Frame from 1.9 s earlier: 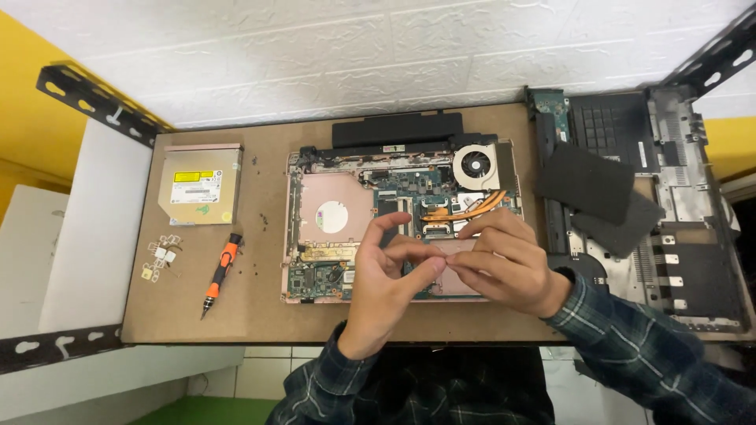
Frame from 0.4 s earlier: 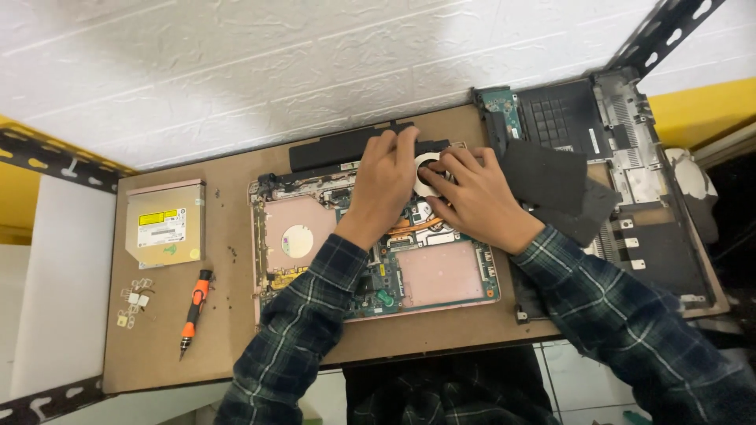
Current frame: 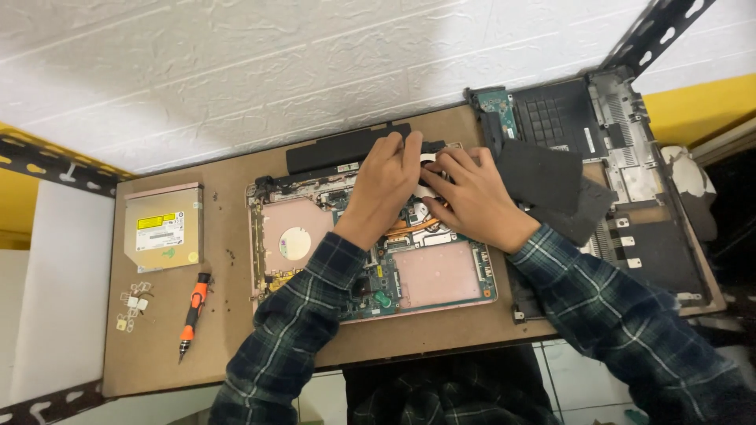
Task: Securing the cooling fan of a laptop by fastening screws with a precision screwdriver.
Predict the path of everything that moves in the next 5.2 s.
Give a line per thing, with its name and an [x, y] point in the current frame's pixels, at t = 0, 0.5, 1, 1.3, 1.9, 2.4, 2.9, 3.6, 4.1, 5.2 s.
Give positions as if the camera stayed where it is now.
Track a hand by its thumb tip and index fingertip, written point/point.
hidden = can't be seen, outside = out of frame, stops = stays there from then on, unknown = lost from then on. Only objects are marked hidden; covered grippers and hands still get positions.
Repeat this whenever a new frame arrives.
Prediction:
left hand: [399, 151]/[416, 137] [408, 158]/[415, 144] [410, 155]/[419, 144] [406, 153]/[416, 139] [402, 164]/[385, 125] [400, 166]/[375, 121] [401, 169]/[391, 128] [406, 167]/[397, 126] [409, 160]/[382, 123] [431, 183]/[402, 142]
right hand: [423, 195]/[421, 175] [423, 198]/[419, 171] [423, 199]/[423, 171] [423, 197]/[417, 166] [423, 197]/[416, 167] [421, 198]/[414, 170] [422, 198]/[413, 170] [422, 198]/[418, 169] [432, 180]/[426, 161] [434, 176]/[433, 178]

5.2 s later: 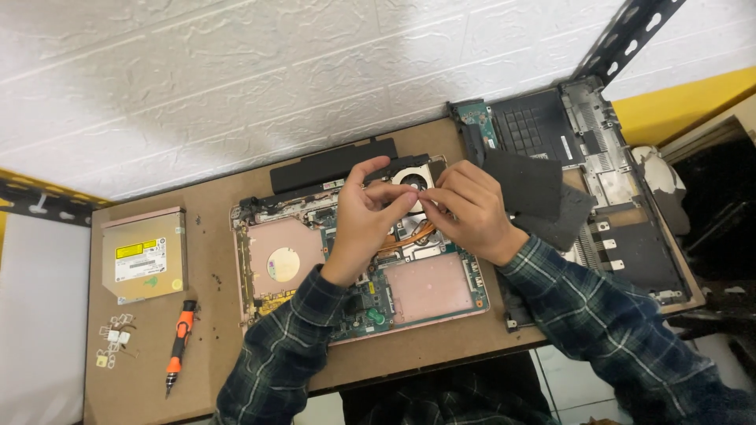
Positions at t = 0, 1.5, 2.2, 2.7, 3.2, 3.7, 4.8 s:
left hand: [419, 200]/[388, 159] [418, 201]/[420, 200] [382, 180]/[385, 177] [396, 179]/[398, 178] [399, 180]/[397, 180] [399, 176]/[400, 179] [272, 265]/[269, 247]
right hand: [422, 192]/[421, 194] [415, 198]/[409, 201] [415, 207]/[408, 186] [415, 210]/[408, 189] [414, 212]/[408, 190] [416, 206]/[413, 185] [414, 210]/[414, 216]

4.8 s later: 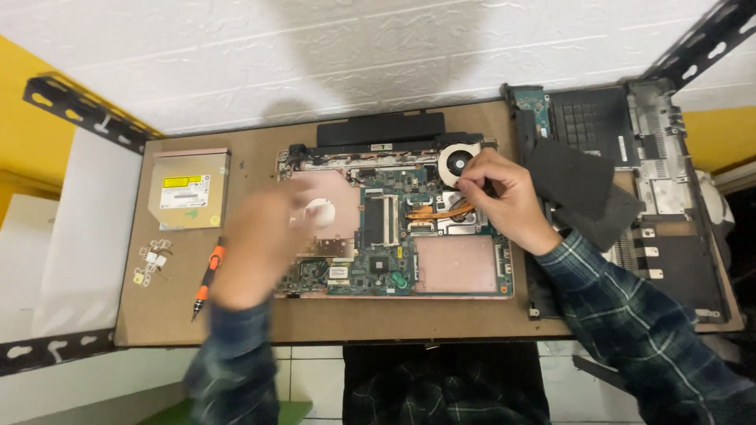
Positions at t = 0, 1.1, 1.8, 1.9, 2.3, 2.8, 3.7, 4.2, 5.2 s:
orange and black precision screwdriver: [209, 276] [381, 205] [389, 196] [389, 196] [394, 201] [397, 203] [376, 91] [403, 96] [412, 106]
left hand: [314, 211]/[312, 194] [400, 211]/[385, 192] [409, 200]/[392, 186] [408, 200]/[390, 186] [417, 205]/[397, 189] [422, 205]/[401, 192] [390, 94]/[376, 85] [420, 105]/[401, 91] [429, 118]/[412, 102]
right hand: [459, 181]/[457, 187] [455, 200]/[455, 206] [454, 201]/[452, 206] [453, 201]/[451, 203] [454, 201]/[452, 203] [453, 199]/[449, 201] [454, 186]/[452, 157] stops

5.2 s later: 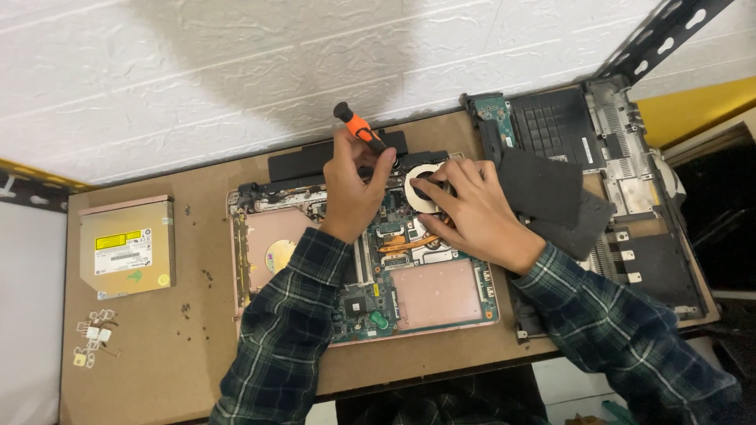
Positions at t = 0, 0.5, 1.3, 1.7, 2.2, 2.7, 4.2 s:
orange and black precision screwdriver: [370, 138] [373, 140] [377, 152] [395, 143] [387, 148] [383, 145] [398, 141]
left hand: [390, 149]/[369, 133] [395, 151]/[373, 132] [391, 162]/[396, 143] [415, 163]/[402, 142] [412, 158]/[408, 150] [403, 153]/[408, 147] [412, 152]/[404, 133]

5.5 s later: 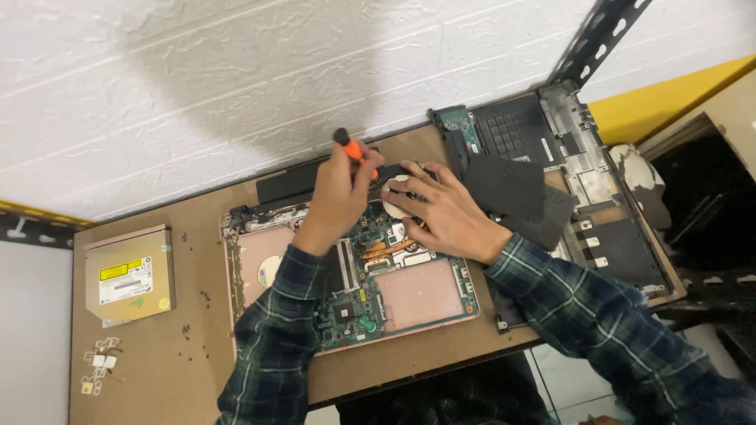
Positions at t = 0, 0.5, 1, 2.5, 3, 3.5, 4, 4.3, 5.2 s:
left hand: [376, 161]/[369, 154] [376, 175]/[373, 165] [379, 164]/[374, 160] [393, 174]/[379, 161] [383, 167]/[375, 177] [380, 166]/[374, 166] [374, 165]/[368, 168] [385, 168]/[365, 152] [375, 167]/[367, 175]
right hand: [401, 218]/[384, 199] [398, 220]/[384, 199] [410, 178]/[391, 165] [350, 151]/[356, 141] [344, 159]/[346, 141] [350, 144]/[341, 130] [343, 155]/[339, 133] [346, 146]/[339, 138] [343, 150]/[327, 135]

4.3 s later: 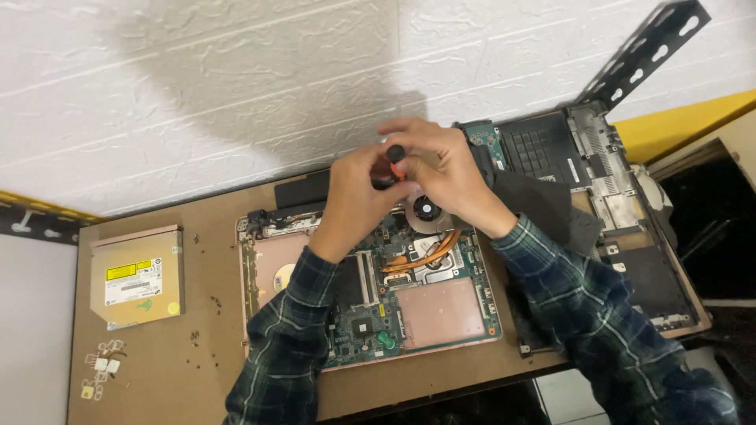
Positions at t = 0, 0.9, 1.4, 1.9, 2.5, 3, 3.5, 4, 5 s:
orange and black precision screwdriver: [397, 169] [396, 170] [395, 168] [395, 167] [391, 170] [391, 171] [395, 174] [382, 157] [361, 140]
left hand: [421, 184]/[400, 167] [407, 182]/[398, 189] [411, 182]/[398, 188] [408, 178]/[402, 187] [403, 190]/[392, 188] [410, 183]/[394, 187] [403, 184]/[393, 186] [403, 176]/[404, 151] [405, 166]/[393, 129]
right hand: [385, 162]/[378, 152] [386, 167]/[368, 149] [384, 168]/[377, 155] [383, 167]/[373, 148] [383, 165]/[368, 150] [371, 176]/[382, 148] [372, 186]/[372, 156] [445, 187]/[429, 171] [454, 236]/[450, 216]

